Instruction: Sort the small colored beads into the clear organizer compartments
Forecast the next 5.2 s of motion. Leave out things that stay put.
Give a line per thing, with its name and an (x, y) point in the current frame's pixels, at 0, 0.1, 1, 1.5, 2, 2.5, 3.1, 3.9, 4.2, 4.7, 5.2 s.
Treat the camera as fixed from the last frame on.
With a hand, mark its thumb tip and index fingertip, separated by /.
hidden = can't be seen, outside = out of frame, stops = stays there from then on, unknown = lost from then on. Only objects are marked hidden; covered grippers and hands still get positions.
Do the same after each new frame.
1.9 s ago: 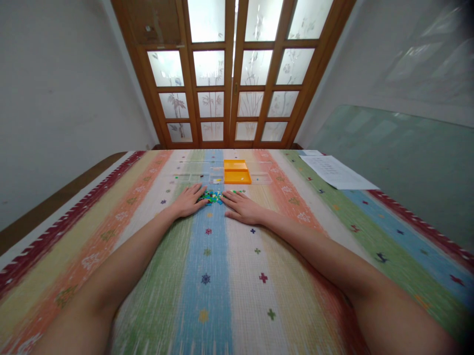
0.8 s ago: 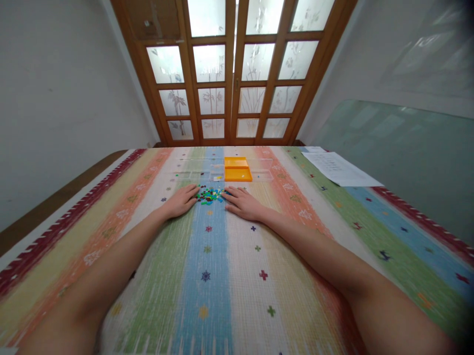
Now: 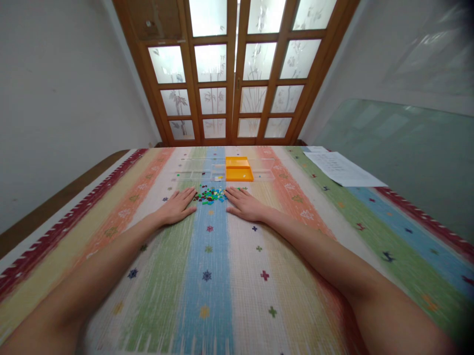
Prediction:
pile of small colored beads: (211, 195) (211, 195) (217, 195) (217, 196) (219, 195) (223, 195) stops
left hand: (196, 208)/(198, 191) (197, 209)/(200, 193) (212, 213)/(217, 197) (210, 208)/(215, 200) (215, 210)/(219, 195) (220, 205)/(223, 193) (220, 207)/(222, 192) (222, 208)/(225, 195) (221, 208)/(225, 196) (222, 213)/(226, 196) (222, 212)/(225, 197)
right hand: (226, 211)/(223, 193) (227, 211)/(223, 194) (227, 211)/(223, 194) (227, 210)/(223, 193) (227, 209)/(223, 193) (239, 199)/(236, 187) (236, 203)/(233, 189) (234, 197)/(231, 187) (236, 196)/(235, 187) (239, 199)/(236, 188) (241, 205)/(234, 192)

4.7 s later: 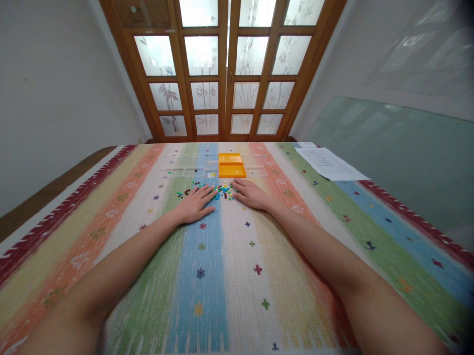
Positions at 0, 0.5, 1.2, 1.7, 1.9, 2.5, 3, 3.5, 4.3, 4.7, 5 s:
pile of small colored beads: (218, 192) (219, 192) (219, 193) (218, 192) (217, 192) (207, 193) (206, 192) (207, 192) (215, 192) stops
right hand: (233, 195)/(229, 184) (234, 201)/(228, 188) (232, 201)/(226, 191) (230, 198)/(225, 187) (231, 198)/(225, 188) (232, 195)/(226, 187) (232, 196)/(226, 186) (232, 196)/(226, 185) (230, 197)/(223, 190) (218, 207)/(213, 202) (216, 211)/(213, 205)

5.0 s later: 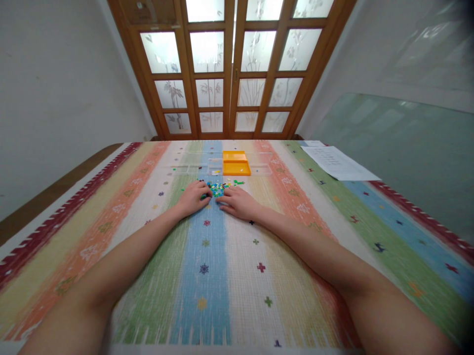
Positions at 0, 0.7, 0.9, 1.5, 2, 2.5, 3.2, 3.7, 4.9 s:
small blue bead: hidden (244, 177) (258, 171) (264, 170) hidden hidden (259, 169) stops
left hand: (210, 198)/(212, 199) (199, 196)/(207, 191) (199, 196)/(205, 193) (200, 199)/(202, 197) (200, 198)/(203, 197) (200, 191)/(201, 190) (174, 167)/(173, 166) (189, 181)/(189, 180) (194, 165)/(193, 166)
right hand: (220, 208)/(217, 203) (244, 177)/(244, 179) (259, 169)/(260, 170) (266, 167)/(266, 166) (252, 175)/(250, 175) (242, 185)/(242, 188) stops

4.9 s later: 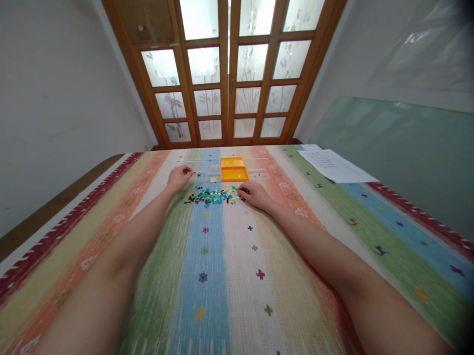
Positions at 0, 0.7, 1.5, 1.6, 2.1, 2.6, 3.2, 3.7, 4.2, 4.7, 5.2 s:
left hand: (193, 173)/(192, 173) (179, 197)/(180, 197) (181, 189)/(182, 190) (179, 181)/(180, 182) (184, 195)/(183, 196) (186, 203)/(186, 204) (190, 171)/(190, 172) (186, 192)/(188, 194) (189, 198)/(189, 199) (175, 177)/(175, 178) (171, 173)/(170, 175)

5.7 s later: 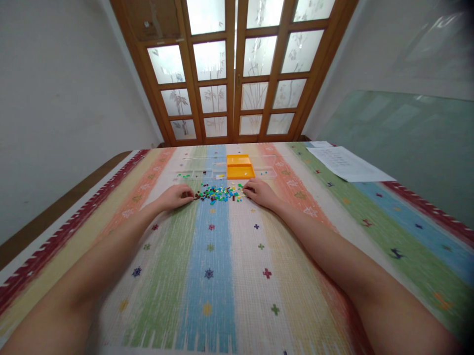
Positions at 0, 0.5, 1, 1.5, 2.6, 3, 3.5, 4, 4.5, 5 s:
left hand: (193, 199)/(193, 199) (195, 194)/(195, 196) (196, 173)/(195, 173) (201, 182)/(201, 182) (187, 175)/(185, 173) (181, 172)/(179, 170) (194, 177)/(196, 175) (205, 186)/(205, 187) (197, 179)/(198, 177) (195, 176)/(198, 172)

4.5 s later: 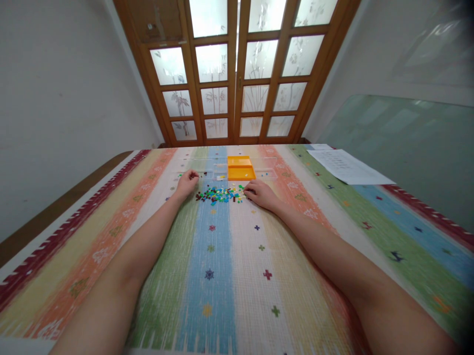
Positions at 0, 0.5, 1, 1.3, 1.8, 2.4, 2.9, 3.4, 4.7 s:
left hand: (198, 179)/(199, 177) (196, 177)/(198, 173) (197, 176)/(199, 171) (203, 182)/(206, 180) (208, 188)/(210, 187) (204, 181)/(205, 182) (198, 173)/(199, 169) (201, 195)/(202, 194) (191, 176)/(189, 174)

